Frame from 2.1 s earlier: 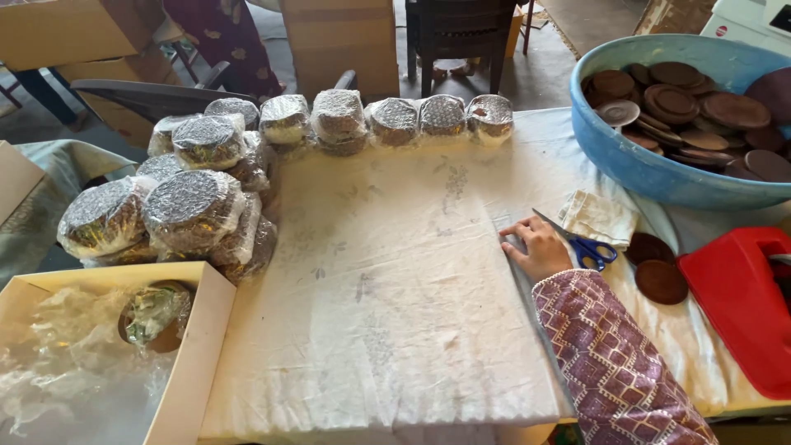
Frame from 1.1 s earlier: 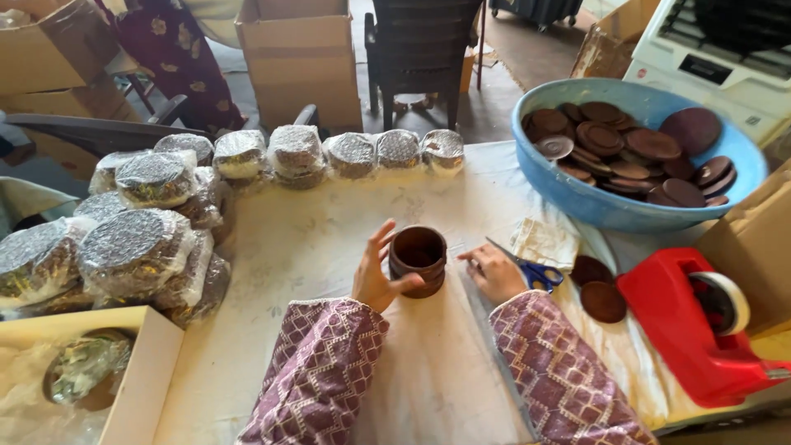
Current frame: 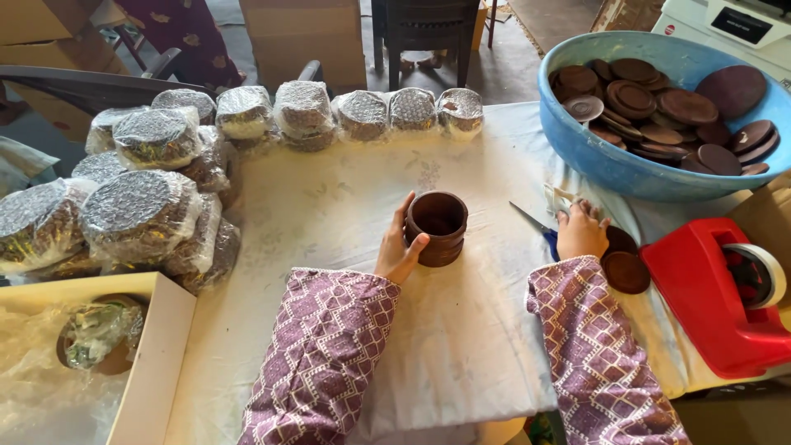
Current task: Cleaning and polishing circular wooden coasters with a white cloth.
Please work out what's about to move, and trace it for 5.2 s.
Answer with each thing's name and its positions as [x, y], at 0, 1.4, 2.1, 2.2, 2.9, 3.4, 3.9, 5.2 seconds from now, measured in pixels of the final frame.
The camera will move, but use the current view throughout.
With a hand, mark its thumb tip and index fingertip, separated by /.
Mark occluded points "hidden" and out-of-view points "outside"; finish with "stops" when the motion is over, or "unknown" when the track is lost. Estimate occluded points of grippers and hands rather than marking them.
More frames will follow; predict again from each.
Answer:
slotted wooden coaster holder: [436, 229] [458, 236] [454, 226] [454, 230] [432, 235] [427, 224] [436, 217] [440, 231]
white polishing cloth: [571, 204] [499, 208] [470, 203] [461, 209] hidden hidden [451, 219] hidden
left hand: [431, 234]/[409, 191] [459, 257]/[454, 237] [473, 263]/[467, 244] [478, 274]/[467, 241] [464, 265]/[458, 249] [446, 261]/[452, 245] [445, 270]/[447, 257] [456, 259]/[459, 243]
right hand: [559, 212]/[571, 208] [509, 207]/[502, 203] [485, 220]/[483, 202] [474, 230]/[471, 210] [402, 213]/[418, 200] [419, 202]/[418, 179] [427, 267]/[415, 227] [412, 199]/[427, 206]

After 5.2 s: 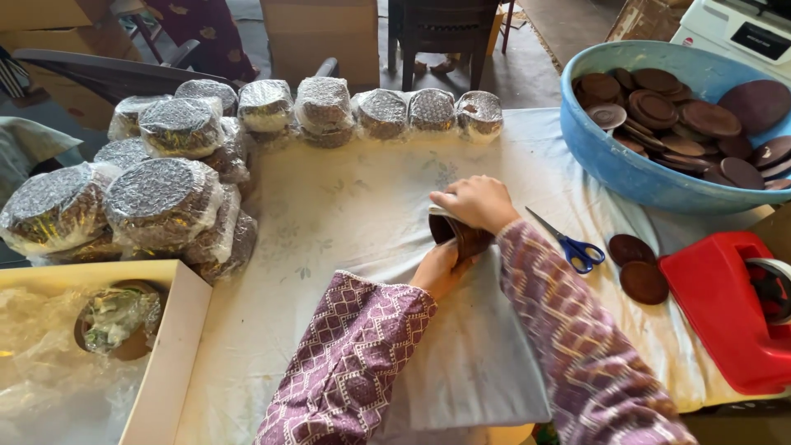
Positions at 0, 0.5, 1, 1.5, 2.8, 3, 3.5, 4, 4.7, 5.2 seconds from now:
slotted wooden coaster holder: [459, 230] [443, 212] [456, 225] [445, 218] [453, 227] [448, 224] [448, 224] [428, 215] [439, 219] [442, 234]
white polishing cloth: hidden [473, 207] [463, 211] [454, 214] [438, 188] [438, 187] [455, 191] [475, 197] [476, 207] [460, 220]
left hand: [474, 258]/[477, 243] [460, 248]/[463, 235] [472, 253]/[472, 231] [469, 252]/[465, 230] [417, 224]/[449, 228] [458, 234]/[458, 227] [446, 222]/[460, 227] [389, 204]/[442, 213] [400, 212]/[445, 215] [432, 215]/[443, 224]
right hand: [432, 196]/[446, 204] [439, 222]/[447, 185] [430, 195]/[450, 200] [447, 206]/[451, 186] [426, 188]/[440, 195] [429, 186]/[440, 194] [451, 206]/[447, 187] [430, 218]/[429, 193] [430, 225]/[434, 210] [462, 199]/[452, 190]

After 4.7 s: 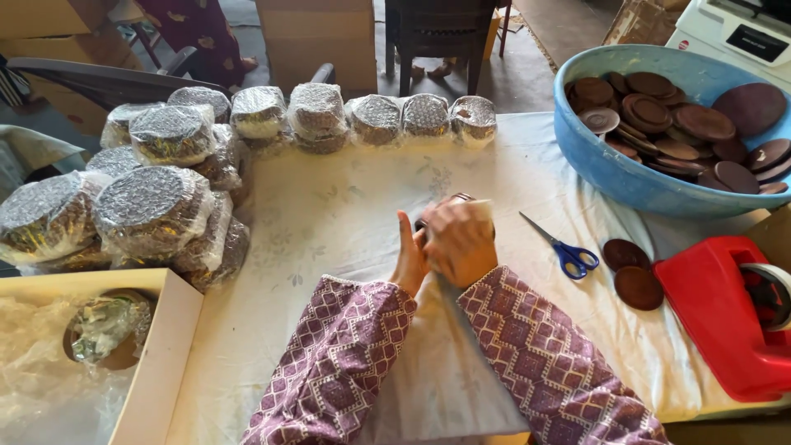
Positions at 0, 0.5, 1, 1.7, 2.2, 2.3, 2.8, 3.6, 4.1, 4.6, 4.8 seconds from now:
slotted wooden coaster holder: [440, 222] [444, 237] [414, 222] [458, 248] [456, 212] [455, 212] [456, 209] [450, 237] [432, 226] [425, 243] [442, 222]
white polishing cloth: [476, 210] [461, 224] [417, 251] [461, 207] [494, 232] [492, 231] [498, 229] [488, 222] [457, 238] [440, 274] [475, 240]
left hand: [401, 216]/[446, 218] [433, 219]/[445, 227] [390, 204]/[419, 202] [483, 303]/[446, 279] [479, 252]/[423, 188] [482, 250]/[428, 189] [456, 235]/[458, 196] [436, 224]/[437, 195] [411, 208]/[416, 189] [397, 203]/[429, 210] [432, 224]/[420, 193]
right hand: [431, 229]/[435, 214] [462, 203]/[452, 194] [420, 250]/[422, 193] [487, 194]/[438, 198] [499, 189]/[459, 183] [504, 187]/[463, 181] [510, 189]/[470, 179] [478, 221]/[479, 213] [451, 232]/[442, 237] [419, 280]/[427, 259] [453, 231]/[449, 239]

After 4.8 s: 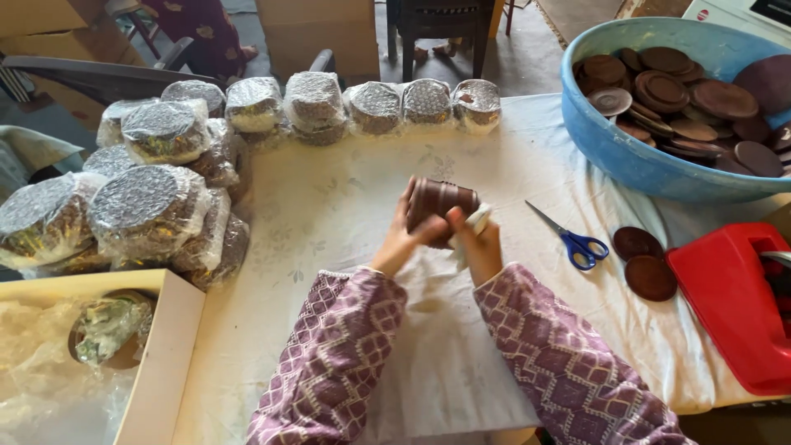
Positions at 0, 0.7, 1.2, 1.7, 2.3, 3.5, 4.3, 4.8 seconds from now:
slotted wooden coaster holder: [440, 211] [438, 207] [427, 218] [427, 203] [394, 216] stops
white polishing cloth: [473, 229] [464, 231] [448, 250] [441, 231] [441, 167] [470, 297] stops
left hand: [430, 213]/[417, 182] [408, 204]/[413, 194] [404, 207]/[408, 183] [352, 200]/[355, 188] [335, 218]/[323, 199] [466, 297]/[462, 285] stops
right hand: [451, 220]/[448, 228] [441, 227]/[441, 219] [418, 255]/[424, 238] [418, 224]/[431, 225] [437, 154]/[436, 167] [651, 109]/[660, 71] [641, 113]/[647, 104] [638, 113]/[654, 97]

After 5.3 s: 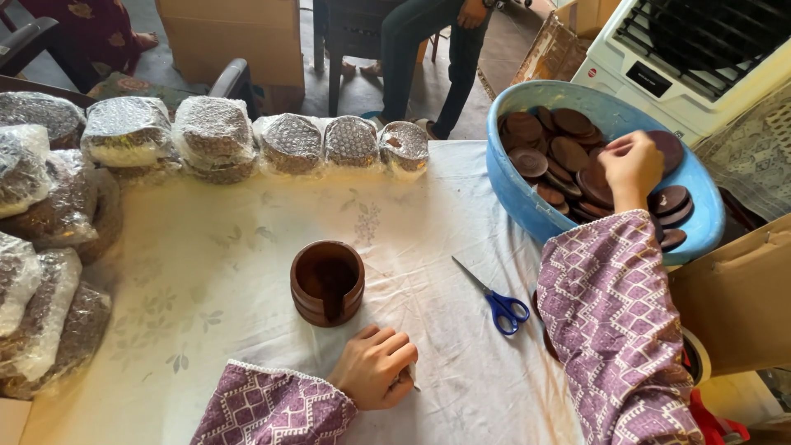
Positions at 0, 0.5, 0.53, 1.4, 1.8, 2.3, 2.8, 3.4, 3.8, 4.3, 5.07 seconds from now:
white polishing cloth: [407, 378] [411, 373] [411, 373] [412, 368] [414, 367] [415, 371] [413, 373] [413, 370] stops
round dark wooden coaster: [552, 311] [552, 311] [552, 311] [552, 311] [552, 311] [552, 311] [552, 311] [552, 311] [550, 297] [562, 302] [445, 302]
round dark wooden coaster: [566, 346] [566, 346] [566, 346] [566, 346] [566, 346] [566, 346] [566, 346] [566, 346] [566, 346] [566, 346] [443, 311]
small stack of wooden coasters: hidden [569, 164] [570, 164] [564, 133] [532, 157] [559, 146] [447, 302] stops
left hand: [403, 375]/[403, 364] [405, 372]/[405, 360] [405, 371]/[406, 360] [409, 370]/[409, 357] [410, 367]/[410, 356] [411, 368]/[410, 357] [412, 372]/[411, 357] [414, 370]/[411, 354] stops
right hand: [603, 152]/[612, 149] [559, 177]/[565, 155] [558, 176]/[565, 156] [589, 137]/[576, 130] [538, 163]/[550, 143] [559, 161]/[565, 129] [458, 315]/[434, 284] [462, 297]/[460, 268] [545, 315]/[542, 277] [550, 325]/[547, 282] [449, 327]/[433, 282]

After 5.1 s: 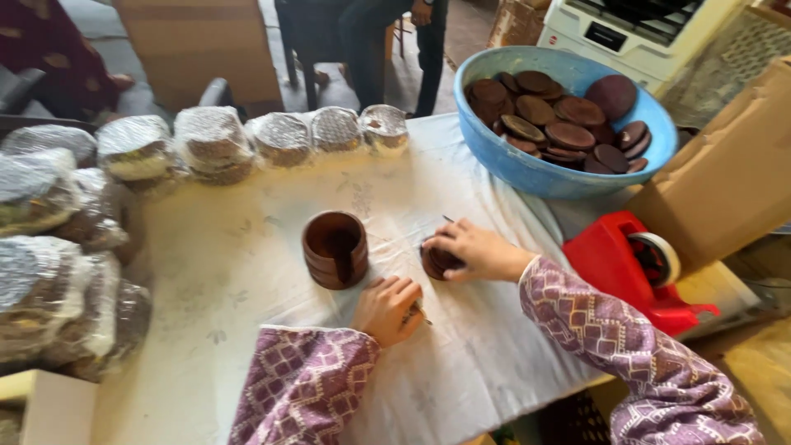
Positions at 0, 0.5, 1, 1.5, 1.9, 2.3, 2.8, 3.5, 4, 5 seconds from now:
blue-handled scissors: [450, 221] [450, 221] [450, 221] [492, 250] [530, 250] stops
right hand: [449, 276]/[428, 238] [444, 281]/[413, 252] [449, 274]/[427, 253] [489, 250]/[492, 230] [521, 244]/[531, 229] [528, 206]/[543, 203] [622, 138]/[631, 129] [623, 112]/[635, 118] [596, 153]/[602, 159] [589, 184]/[600, 175]

